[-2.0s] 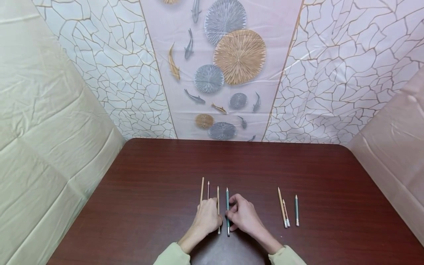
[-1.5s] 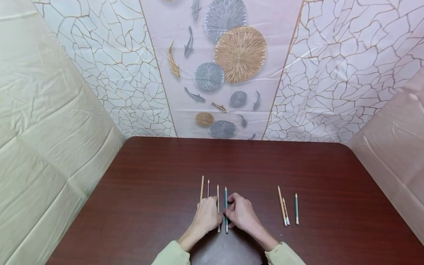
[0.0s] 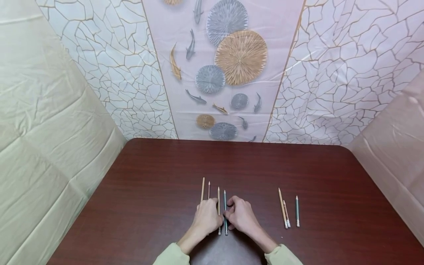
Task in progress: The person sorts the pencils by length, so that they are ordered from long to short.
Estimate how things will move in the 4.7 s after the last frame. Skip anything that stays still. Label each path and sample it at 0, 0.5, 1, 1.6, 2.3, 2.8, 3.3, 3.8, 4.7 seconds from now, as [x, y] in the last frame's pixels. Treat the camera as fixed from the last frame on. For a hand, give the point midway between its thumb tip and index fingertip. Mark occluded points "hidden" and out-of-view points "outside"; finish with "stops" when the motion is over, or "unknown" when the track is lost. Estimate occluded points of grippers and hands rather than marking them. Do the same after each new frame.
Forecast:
long teal pencil: [226, 212] [226, 212] [230, 199] stops
left hand: [223, 212] [224, 209] [228, 207] [233, 206] [240, 205] [245, 203] [249, 201] [255, 202] [269, 205]
right hand: [230, 209] [230, 209] [231, 209] [237, 210] [250, 209] [260, 207] [271, 206] [279, 204] [296, 203]

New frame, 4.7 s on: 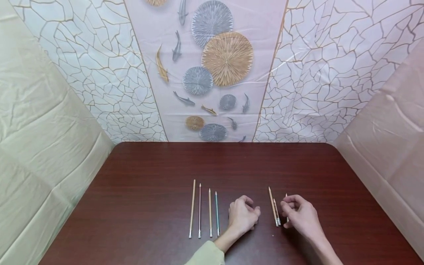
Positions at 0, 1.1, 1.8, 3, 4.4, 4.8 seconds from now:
left hand: [260, 204] [275, 204] [277, 204] [275, 204] stops
right hand: [285, 200] [290, 202] [291, 203] [291, 205] stops

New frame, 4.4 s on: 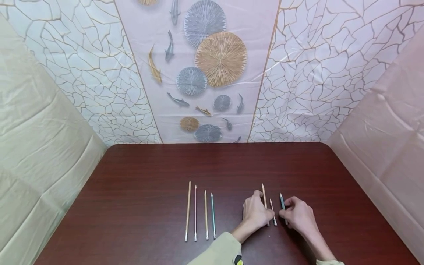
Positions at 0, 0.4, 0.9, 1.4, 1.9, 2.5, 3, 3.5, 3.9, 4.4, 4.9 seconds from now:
medium yellow pencil: [266, 205] [266, 205] [262, 204] [254, 204] [246, 207] [235, 208] [229, 209] [227, 209] stops
short teal pencil: [284, 208] [285, 207] [281, 205] [273, 204] [266, 205] [264, 206] [261, 206] [259, 206] [258, 205] [251, 208] [242, 213]
left hand: [270, 201] [270, 201] [266, 202] [257, 202] [249, 205] [238, 206] [233, 211] [232, 213] [230, 214] stops
right hand: [287, 207] [289, 206] [286, 203] [278, 203] [270, 202] [267, 204] [265, 203] [264, 203] [261, 203] [254, 206] [247, 210]

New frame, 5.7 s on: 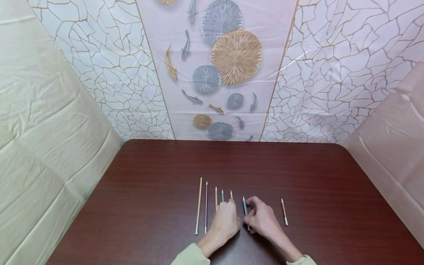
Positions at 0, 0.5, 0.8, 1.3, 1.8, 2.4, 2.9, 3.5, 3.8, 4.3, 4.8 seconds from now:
left hand: [238, 212] [237, 212] [237, 212] [237, 213] [237, 213] [237, 213] [236, 212] [233, 201] [232, 201] [232, 203] [229, 206]
right hand: [250, 210] [245, 210] [247, 210] [245, 213] [244, 213] [244, 212] [243, 212] [253, 207] [261, 205] [274, 203] [281, 204]

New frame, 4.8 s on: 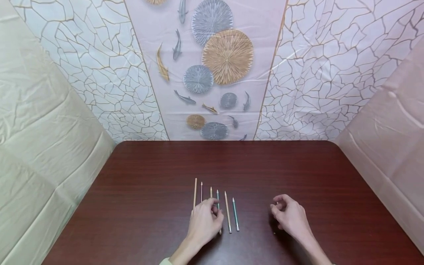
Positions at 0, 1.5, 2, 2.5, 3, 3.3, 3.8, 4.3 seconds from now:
short red pencil: hidden [280, 209] [279, 210] [269, 212] [259, 213] [254, 215] [246, 218] [243, 218]
left hand: [224, 206] [215, 205] stops
right hand: [276, 202] [282, 203] [282, 204] [272, 206] [263, 207] [258, 209] [251, 212] [247, 212]

